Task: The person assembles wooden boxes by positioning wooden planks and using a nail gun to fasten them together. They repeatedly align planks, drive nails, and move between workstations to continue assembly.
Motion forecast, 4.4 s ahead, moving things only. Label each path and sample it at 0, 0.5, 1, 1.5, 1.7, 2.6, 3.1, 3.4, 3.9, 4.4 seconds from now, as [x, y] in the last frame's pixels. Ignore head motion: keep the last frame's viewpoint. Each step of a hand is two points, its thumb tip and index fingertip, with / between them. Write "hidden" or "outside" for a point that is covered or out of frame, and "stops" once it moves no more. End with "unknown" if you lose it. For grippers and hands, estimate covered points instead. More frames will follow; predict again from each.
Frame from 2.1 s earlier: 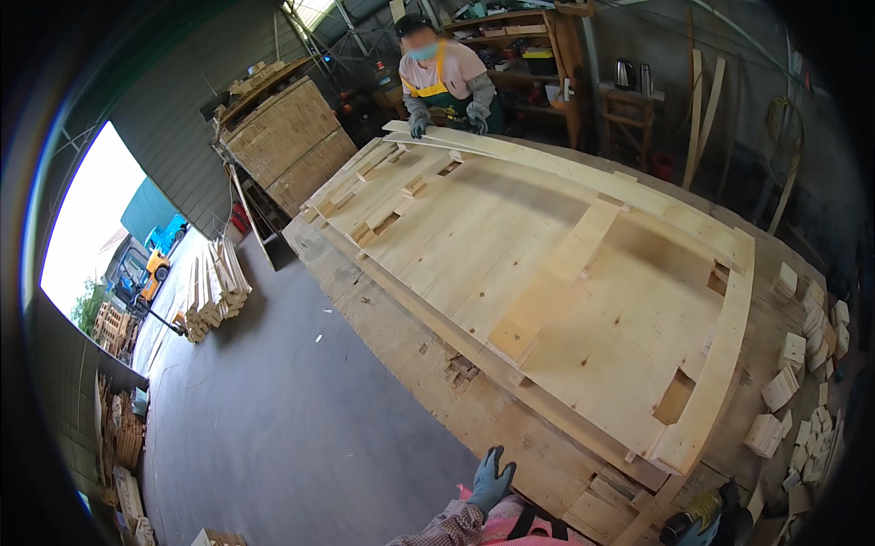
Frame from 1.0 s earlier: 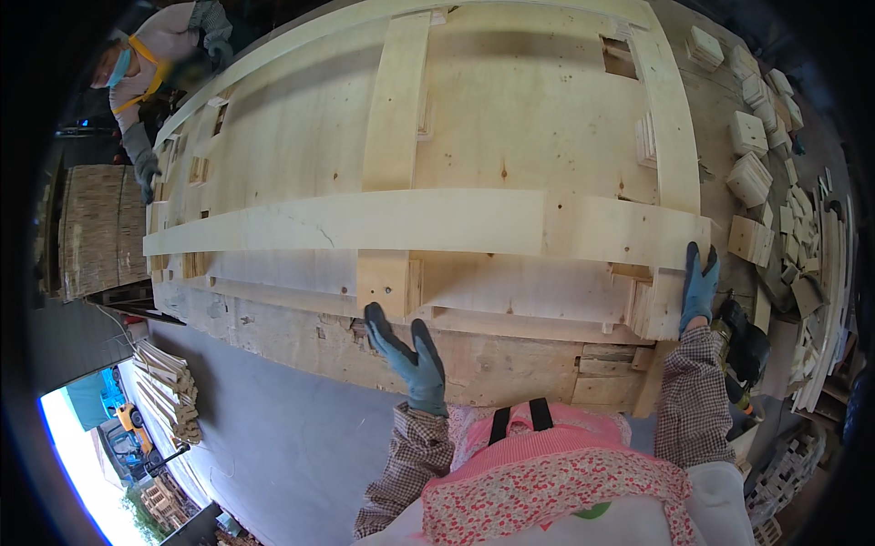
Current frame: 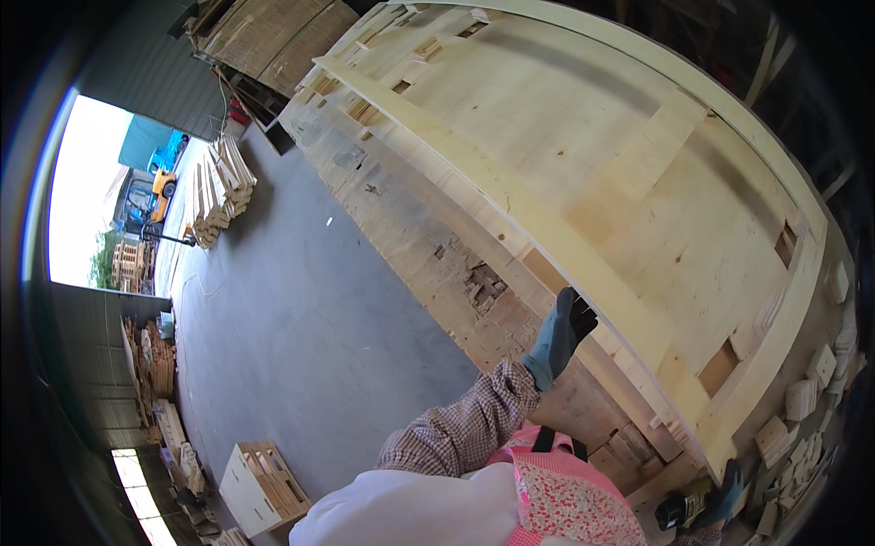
long pale wooden plank: [506, 194] [476, 201] [475, 189] [467, 189] [456, 174] [454, 197] [458, 199] [448, 201] [572, 285] [619, 331]
left hand: [566, 293]/[586, 287] [559, 293]/[579, 292] [566, 297]/[572, 295] [560, 305]/[569, 301] [557, 303]/[566, 300] [559, 310]/[565, 307] [571, 308]/[575, 307] [556, 305]/[561, 304] [551, 327]/[534, 299] [668, 443]/[707, 406]
right hand: [718, 475]/[734, 462] [691, 520]/[704, 494] [706, 494]/[700, 504] [707, 490]/[698, 508] [702, 486]/[693, 505] [712, 466]/[701, 490] [723, 466]/[716, 488] [717, 463]/[709, 485] [724, 470]/[724, 462] [695, 456]/[697, 445]

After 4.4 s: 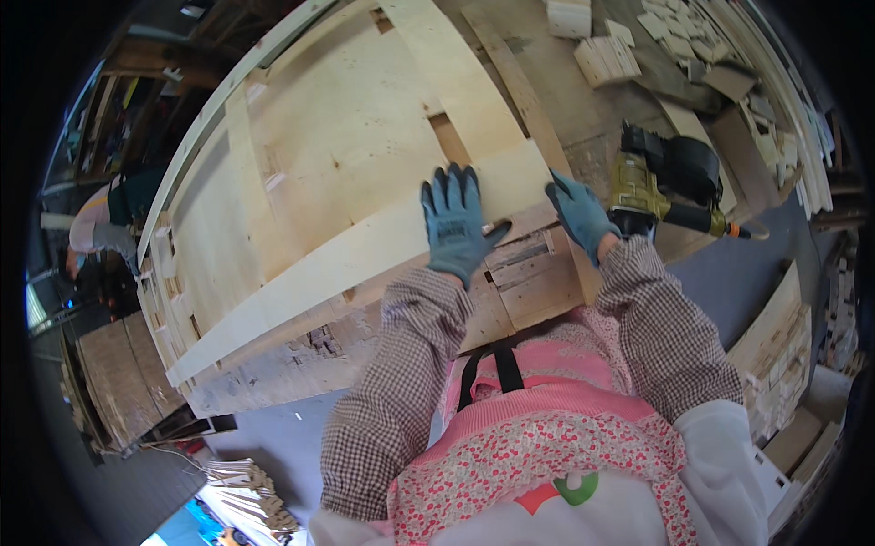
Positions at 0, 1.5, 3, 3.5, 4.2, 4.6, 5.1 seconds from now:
long pale wooden plank: [349, 259] [355, 242] [351, 257] [363, 245] [356, 246] [349, 248] [340, 259]
yellow and black nail gun: [659, 184] [662, 186] [675, 182] [678, 210] [673, 233] [673, 229] [692, 210]
right hand: [548, 186]/[546, 177] [673, 208]/[689, 171] [680, 202]/[685, 180] [686, 227]/[680, 228] [673, 243]/[669, 244] [674, 238]/[670, 242] [712, 248]/[698, 255]

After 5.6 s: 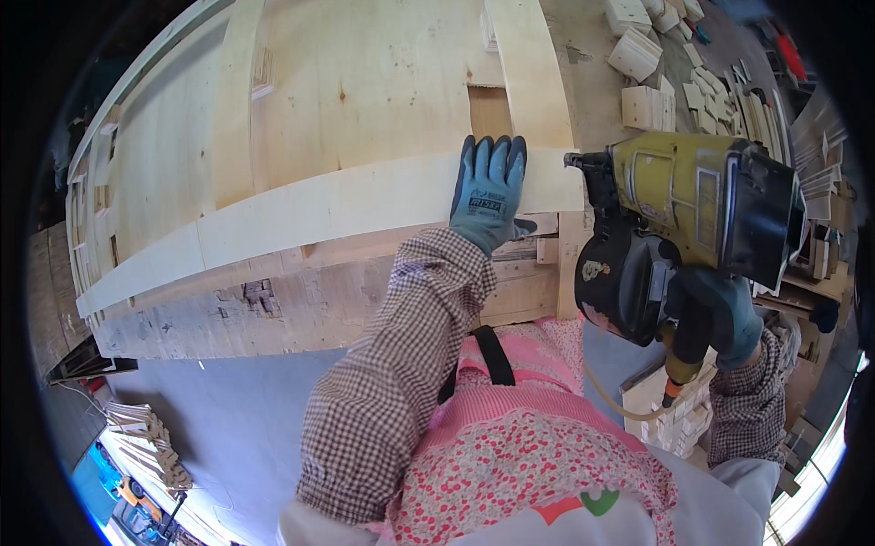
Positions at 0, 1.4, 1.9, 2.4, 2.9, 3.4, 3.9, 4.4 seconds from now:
long pale wooden plank: [301, 214] [301, 214] [301, 214] [301, 214] [301, 214] [301, 214] [96, 296] [99, 292]
yellow and black nail gun: [677, 225] [607, 303] [342, 373] [198, 377] [154, 339] [171, 338] [148, 351] [158, 346]
left hand: [532, 223]/[514, 142] [345, 296]/[312, 275] [341, 460]/[346, 456] [259, 462]/[256, 457] [172, 441]/[167, 438] [101, 345]/[95, 339] [94, 307]/[92, 302] [93, 306]/[92, 299]
right hand: [675, 304]/[674, 280] [502, 322]/[497, 317] [314, 370]/[314, 363] [204, 386]/[206, 380] [157, 349]/[158, 340] [171, 340]/[169, 331] [151, 356]/[148, 348] [159, 354]/[160, 349]

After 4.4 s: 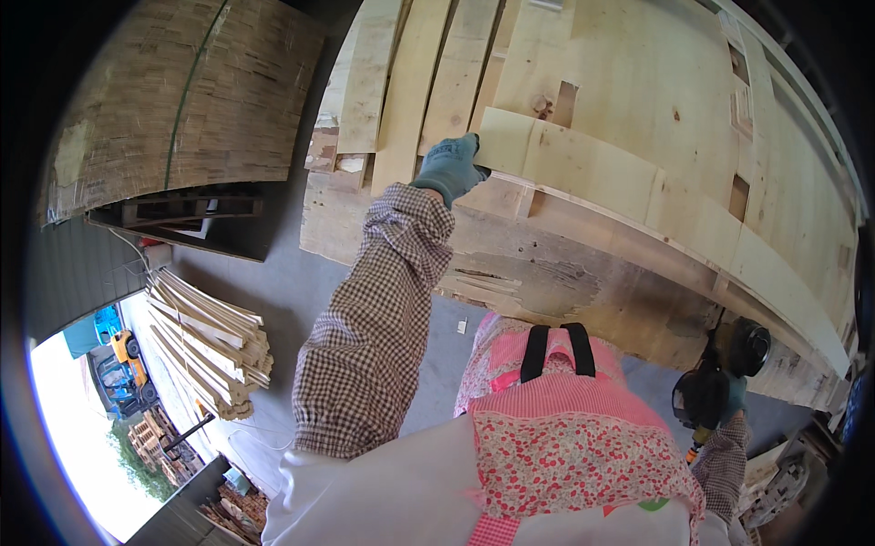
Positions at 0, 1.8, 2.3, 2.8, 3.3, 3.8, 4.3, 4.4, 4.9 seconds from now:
long pale wooden plank: [718, 239] [772, 284] stops
yellow and black nail gun: [722, 369] [609, 173] [741, 425] [754, 426] [807, 352] [787, 317] [787, 369] [776, 405] [702, 510]
left hand: [486, 169]/[472, 148] [431, 314]/[412, 292] [647, 234]/[666, 206] [708, 217]/[703, 194] [708, 219]/[705, 197] [713, 224]/[710, 202] [711, 214]/[709, 195] [705, 208]/[706, 190] [753, 282]/[768, 263]
right hand: [715, 377]/[719, 371] [632, 213]/[623, 232] [720, 464]/[724, 449] [738, 464]/[741, 455] [792, 396]/[796, 378] [778, 367]/[778, 348] [773, 409]/[770, 407] [762, 439]/[761, 433] [697, 517]/[699, 511]

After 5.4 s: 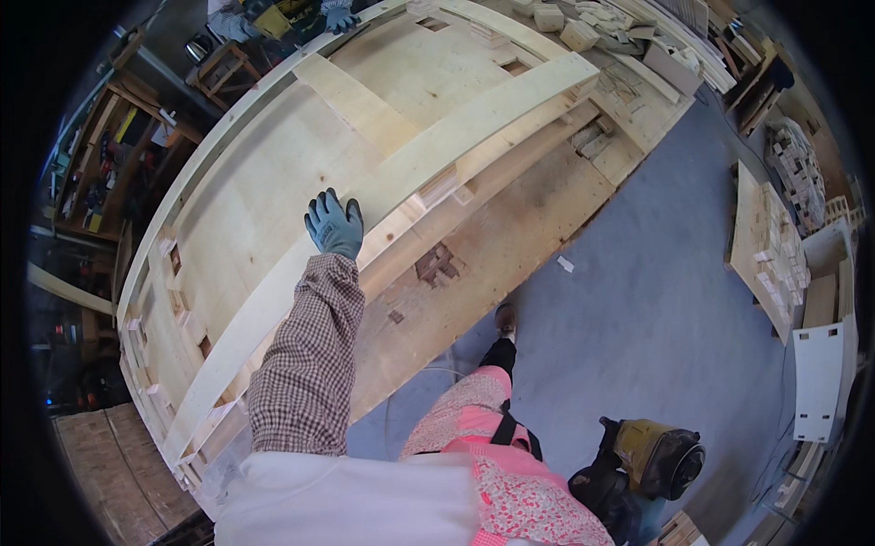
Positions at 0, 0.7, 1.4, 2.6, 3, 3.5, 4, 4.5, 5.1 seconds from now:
yellow and black nail gun: [640, 471] [527, 98] [488, 113] [694, 143] [650, 90] [637, 90] [630, 104] stops
small square plywood block: hidden hidden hidden [580, 27] [580, 27] [580, 27] [580, 27] [578, 35] [503, 5]
left hand: [354, 203]/[330, 190] [373, 206]/[354, 202] [373, 203]/[353, 199] [424, 193]/[397, 176] [528, 118]/[476, 112] [524, 131]/[470, 123] [522, 143]/[467, 129] [526, 147]/[471, 128] [536, 138]/[478, 129]
right hand: [629, 483]/[634, 465] [573, 131]/[561, 132] [539, 151]/[519, 149] [701, 154]/[701, 153] [661, 105]/[657, 87] [646, 112]/[641, 94] [600, 36]/[607, 34] [573, 40]/[588, 39] [514, 17]/outside

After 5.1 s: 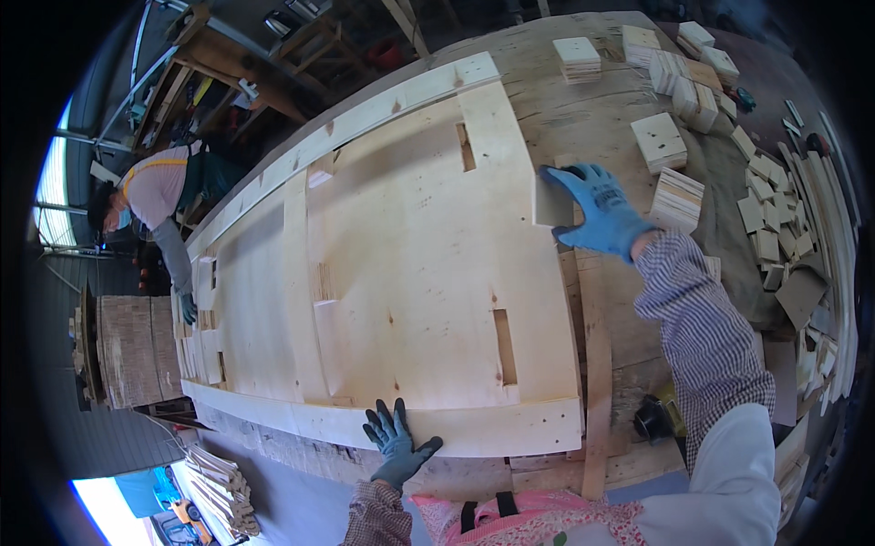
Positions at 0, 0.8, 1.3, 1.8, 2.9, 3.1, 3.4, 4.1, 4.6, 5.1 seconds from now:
yellow and black nail gun: [662, 414] [662, 414] [662, 414] [662, 414] [700, 394] [708, 396] [710, 393] [715, 398] [724, 389] outside
small square plywood block: [551, 199] [524, 223] stops
small square plywood block: [771, 276] [771, 276] [780, 271] [657, 366] [285, 335] [301, 283] stops
left hand: [442, 443]/[395, 402] [424, 447]/[381, 406] unknown
right hand: [565, 229]/[555, 170] [712, 215]/[728, 193] [760, 269]/[783, 265] [660, 379]/[677, 322] [692, 423]/[719, 398] [703, 426]/[726, 398] [710, 421]/[731, 396] [710, 422]/[733, 401] [723, 400]/[731, 394] [644, 526]/[642, 518]

